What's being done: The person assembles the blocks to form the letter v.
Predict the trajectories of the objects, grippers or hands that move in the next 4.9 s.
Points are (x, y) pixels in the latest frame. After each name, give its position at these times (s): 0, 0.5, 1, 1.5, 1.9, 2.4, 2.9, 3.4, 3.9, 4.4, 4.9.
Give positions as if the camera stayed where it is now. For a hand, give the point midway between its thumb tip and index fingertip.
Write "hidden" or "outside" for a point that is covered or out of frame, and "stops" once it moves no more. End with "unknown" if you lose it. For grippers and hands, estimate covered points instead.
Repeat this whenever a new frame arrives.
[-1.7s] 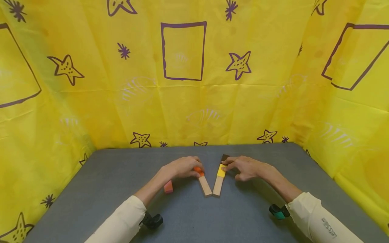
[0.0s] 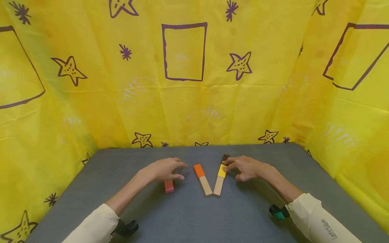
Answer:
pink block: (169, 186) (169, 183) (169, 182) (173, 173) (182, 162) (191, 158) (194, 159) stops
left hand: (183, 176) (170, 188) (169, 187) (171, 177) (182, 167) (192, 161) (194, 161) (194, 158) (195, 162) stops

